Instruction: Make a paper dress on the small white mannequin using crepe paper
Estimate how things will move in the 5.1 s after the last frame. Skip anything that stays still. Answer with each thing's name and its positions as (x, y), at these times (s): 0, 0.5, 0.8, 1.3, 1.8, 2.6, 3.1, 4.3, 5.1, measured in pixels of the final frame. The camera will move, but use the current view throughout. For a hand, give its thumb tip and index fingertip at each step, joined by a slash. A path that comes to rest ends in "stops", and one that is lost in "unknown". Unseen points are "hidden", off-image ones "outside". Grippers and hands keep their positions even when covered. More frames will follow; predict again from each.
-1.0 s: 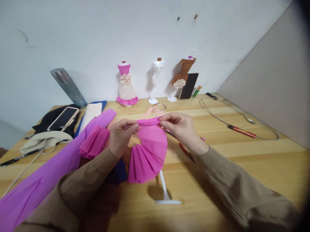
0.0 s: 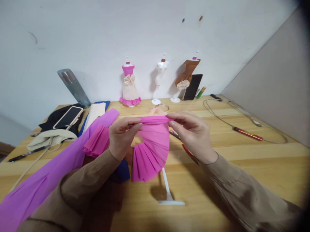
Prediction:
pleated pink crepe paper strip: (155, 147) (155, 147) (154, 147) (150, 133) (170, 112) hidden hidden hidden hidden
left hand: (142, 124)/(141, 122) (141, 124)/(140, 119) (141, 121)/(139, 119) (141, 100)/(141, 100) (152, 85)/(146, 86) unknown
right hand: (169, 121)/(166, 117) (168, 120)/(165, 117) (165, 119)/(163, 119) (158, 102)/(159, 102) (175, 89)/(173, 90) unknown

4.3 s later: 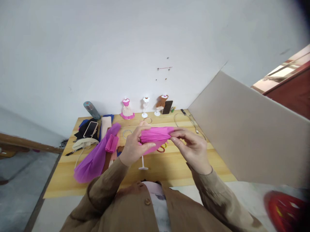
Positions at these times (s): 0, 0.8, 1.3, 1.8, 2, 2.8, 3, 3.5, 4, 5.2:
pleated pink crepe paper strip: (155, 136) (153, 140) (152, 141) stops
left hand: (154, 143)/(151, 130) (150, 145)/(148, 142) (146, 144)/(145, 142) (142, 142)/(140, 141) (141, 141)/(139, 141) (139, 141)/(140, 142) (139, 141)/(143, 139) (139, 140)/(142, 139) (139, 141)/(143, 141) (139, 147)/(143, 150)
right hand: (171, 137)/(170, 139) (168, 138)/(167, 140) (166, 141)/(166, 143) (165, 143)/(165, 145) stops

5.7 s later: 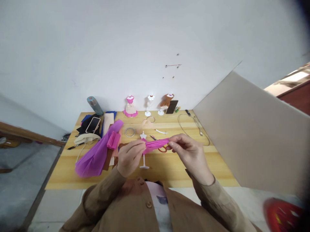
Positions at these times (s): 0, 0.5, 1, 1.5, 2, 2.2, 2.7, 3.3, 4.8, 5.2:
right hand: (168, 141)/(168, 144) (169, 143)/(169, 146) (167, 143)/(168, 146) (169, 146)/(171, 150) (170, 146)/(171, 149) (169, 147)/(168, 143) (170, 146)/(166, 145) (168, 146)/(166, 148) (168, 150)/(166, 146) (167, 148)/(163, 148)

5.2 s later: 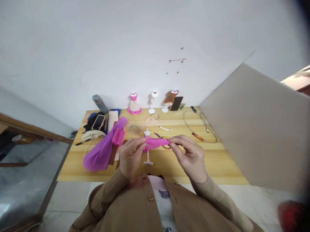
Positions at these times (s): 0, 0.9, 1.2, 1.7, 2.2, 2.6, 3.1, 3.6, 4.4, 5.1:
right hand: (171, 142)/(167, 142) (172, 144)/(172, 146) (172, 143)/(170, 142) (170, 142)/(166, 142) (168, 142)/(169, 144) (169, 142)/(171, 146) (171, 144)/(173, 149) (170, 143)/(165, 136) (171, 142)/(167, 143) (170, 143)/(168, 143)

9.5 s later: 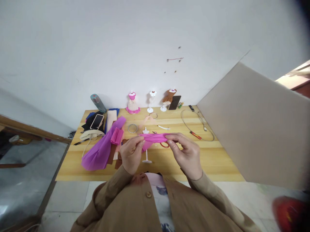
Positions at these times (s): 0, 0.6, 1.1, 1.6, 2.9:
pleated pink crepe paper strip: (154, 139) (154, 138) (153, 140) (146, 141) (148, 140)
left hand: (142, 140)/(145, 139) (141, 140)/(145, 141) (142, 140)/(144, 140) (149, 146)/(144, 130) (152, 144)/(150, 133)
right hand: (168, 140)/(164, 139) (167, 139)/(163, 133) (167, 139)/(164, 140) (160, 137)/(160, 141) (154, 138)/(152, 141)

